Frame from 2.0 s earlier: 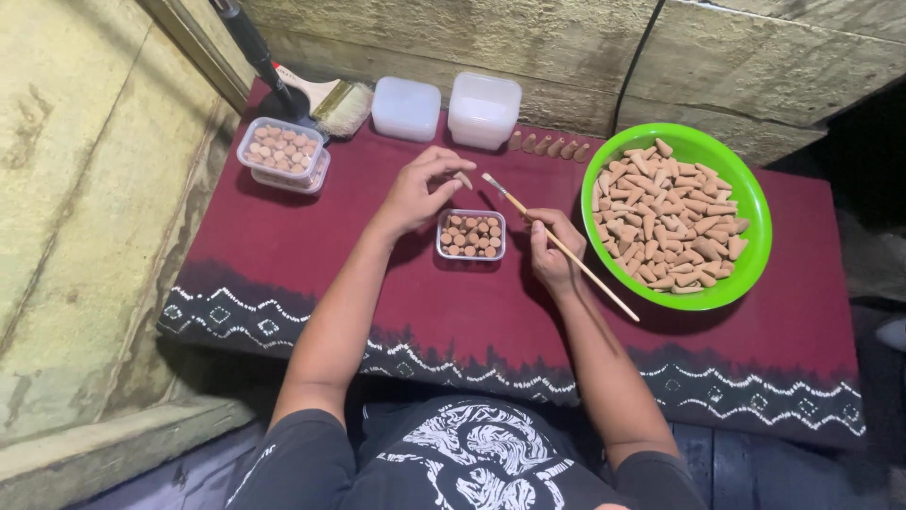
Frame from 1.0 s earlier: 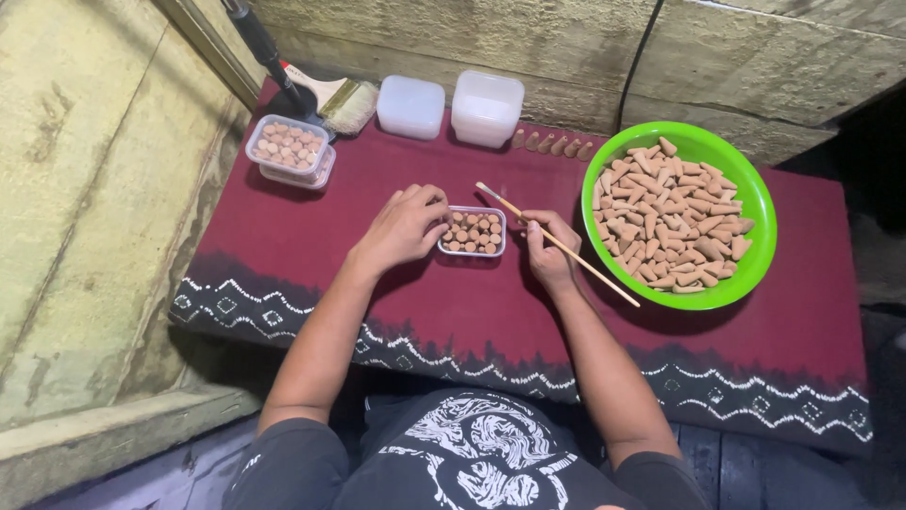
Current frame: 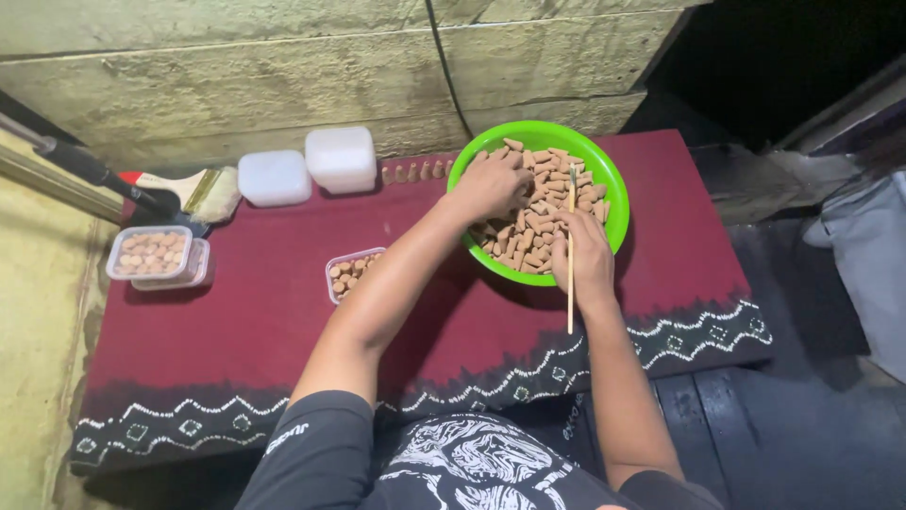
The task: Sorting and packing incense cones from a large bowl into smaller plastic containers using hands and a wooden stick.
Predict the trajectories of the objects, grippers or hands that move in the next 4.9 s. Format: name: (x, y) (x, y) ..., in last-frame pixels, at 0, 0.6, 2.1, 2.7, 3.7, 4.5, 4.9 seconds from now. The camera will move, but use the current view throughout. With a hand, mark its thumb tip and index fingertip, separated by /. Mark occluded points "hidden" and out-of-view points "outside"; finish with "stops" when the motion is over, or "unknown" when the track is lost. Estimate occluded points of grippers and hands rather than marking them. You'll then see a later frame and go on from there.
thin wooden paintbrush: (571, 249) (570, 251) (404, 273) (408, 288) (410, 285) (412, 285) (421, 279)
tan incense cone: hidden (501, 179) (335, 217) (339, 219) (337, 222) (332, 223) (328, 225)
left hand: (525, 201)/(524, 185) (501, 189)/(501, 171) (341, 223)/(335, 208) (343, 224)/(339, 208) (339, 225)/(340, 209) (328, 227)/(338, 206) (332, 227)/(336, 209)
right hand: (561, 234)/(554, 217) (564, 230)/(552, 215) (382, 262)/(373, 254) (378, 274)/(367, 268) (385, 271)/(372, 262) (384, 269)/(373, 263) (393, 261)/(382, 258)

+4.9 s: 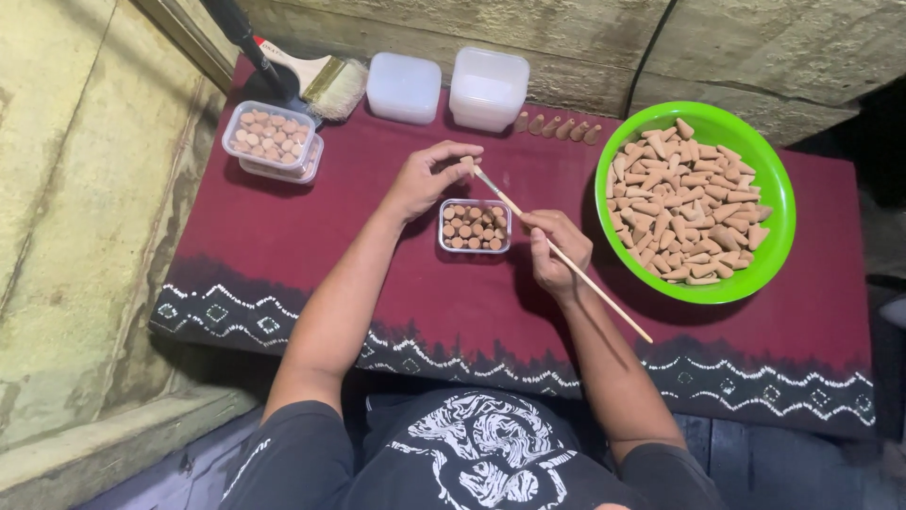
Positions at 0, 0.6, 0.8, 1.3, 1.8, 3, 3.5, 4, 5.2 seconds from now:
thin wooden paintbrush: (562, 255) (569, 247) (570, 247) (568, 248) (571, 247) (747, 272) (750, 274) (631, 243) (532, 225)
tan incense cone: (467, 163) (474, 213) (472, 214) hidden hidden hidden hidden hidden hidden
tan incense cone: hidden hidden hidden hidden hidden hidden hidden (489, 145) (450, 136)
left hand: (472, 166)/(481, 147) (463, 219)/(469, 211) (462, 216)/(464, 209) (465, 216)/(471, 187) (469, 230)/(472, 193) (630, 157)/(637, 143) (651, 143)/(653, 140) (488, 155)/(495, 129) (450, 142)/(453, 123)
right hand: (537, 227)/(523, 219) (543, 217)/(529, 211) (545, 216)/(532, 209) (542, 217)/(529, 212) (546, 218)/(532, 212) (734, 252)/(736, 225) (742, 250)/(743, 220) (589, 207)/(583, 199) (509, 205)/(498, 196)

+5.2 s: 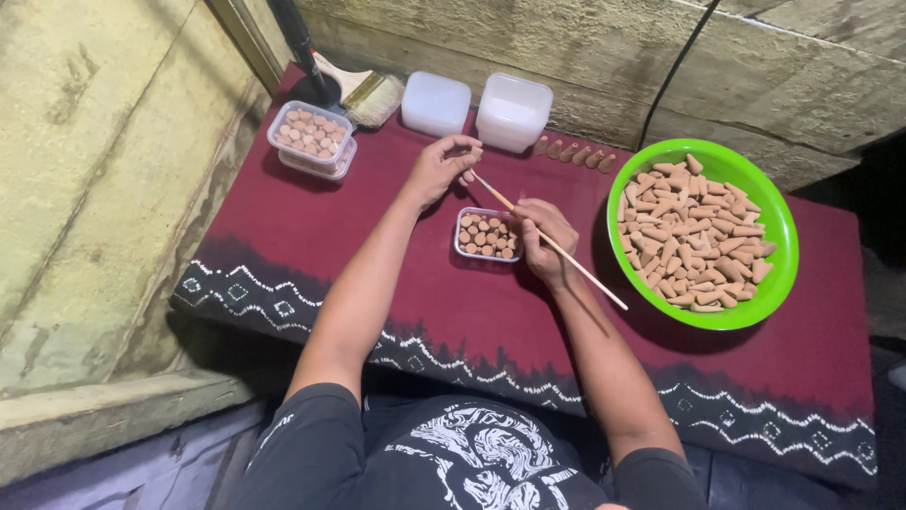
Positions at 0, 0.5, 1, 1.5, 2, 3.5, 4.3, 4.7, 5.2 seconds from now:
thin wooden paintbrush: (546, 238) (543, 239) (540, 239) (536, 243) (533, 247) (532, 246) (531, 247) (530, 247) (559, 234)
right hand: (526, 217)/(517, 208) (524, 219)/(516, 206) (523, 223)/(517, 208) (517, 228)/(509, 213) (511, 231)/(505, 216) (511, 232)/(504, 215) (513, 232)/(507, 216) (512, 233)/(504, 216) (544, 209)/(531, 201)

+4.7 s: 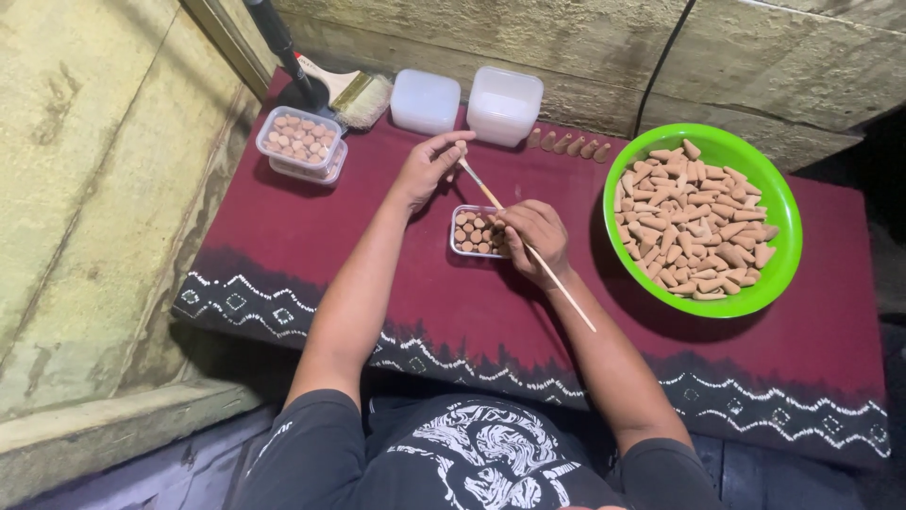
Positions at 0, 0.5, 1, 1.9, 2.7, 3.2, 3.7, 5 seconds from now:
thin wooden paintbrush: (525, 244) (555, 228) (563, 219) (562, 219) (568, 224) (574, 218) (726, 255) (637, 249)
tan incense cone: (460, 146) (457, 152) (478, 218) hidden hidden hidden hidden hidden
left hand: (459, 149)/(470, 136) (458, 146)/(468, 134) (481, 223)/(487, 206) (478, 217)/(486, 208) (486, 212)/(487, 192) (479, 188)/(486, 178) (535, 181)/(543, 177) (467, 156)/(476, 151)
right hand: (506, 231)/(497, 214) (537, 204)/(524, 197) (541, 198)/(529, 193) (540, 200)/(526, 197) (538, 201)/(524, 199) (560, 194)/(546, 185) (720, 239)/(720, 224) (607, 225)/(596, 213)

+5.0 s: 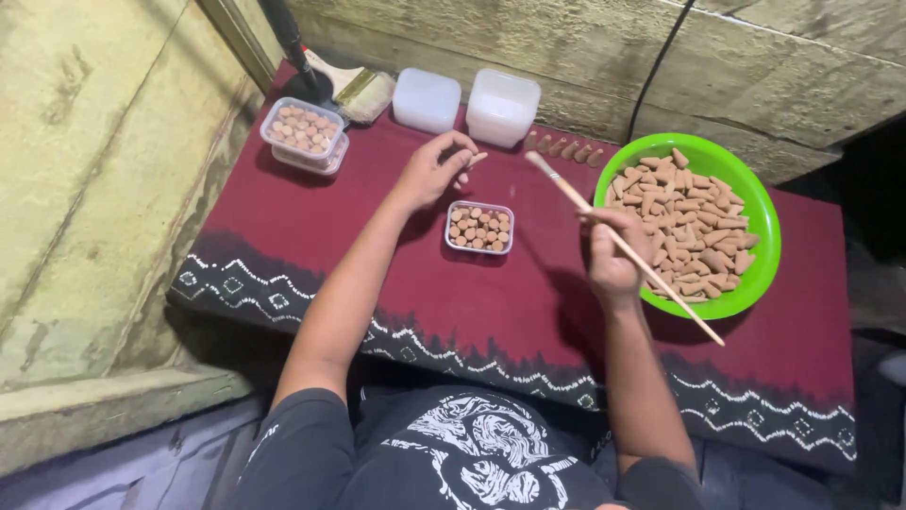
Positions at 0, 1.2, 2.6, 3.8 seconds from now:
thin wooden paintbrush: (626, 248) (545, 251) (526, 271) (525, 262)
left hand: (466, 153)/(475, 149) (473, 173)/(478, 159) (465, 167)/(474, 160) (464, 167)/(475, 157)
right hand: (598, 224)/(588, 211) (522, 225)/(516, 217) (498, 251)/(493, 242) (507, 239)/(501, 231)

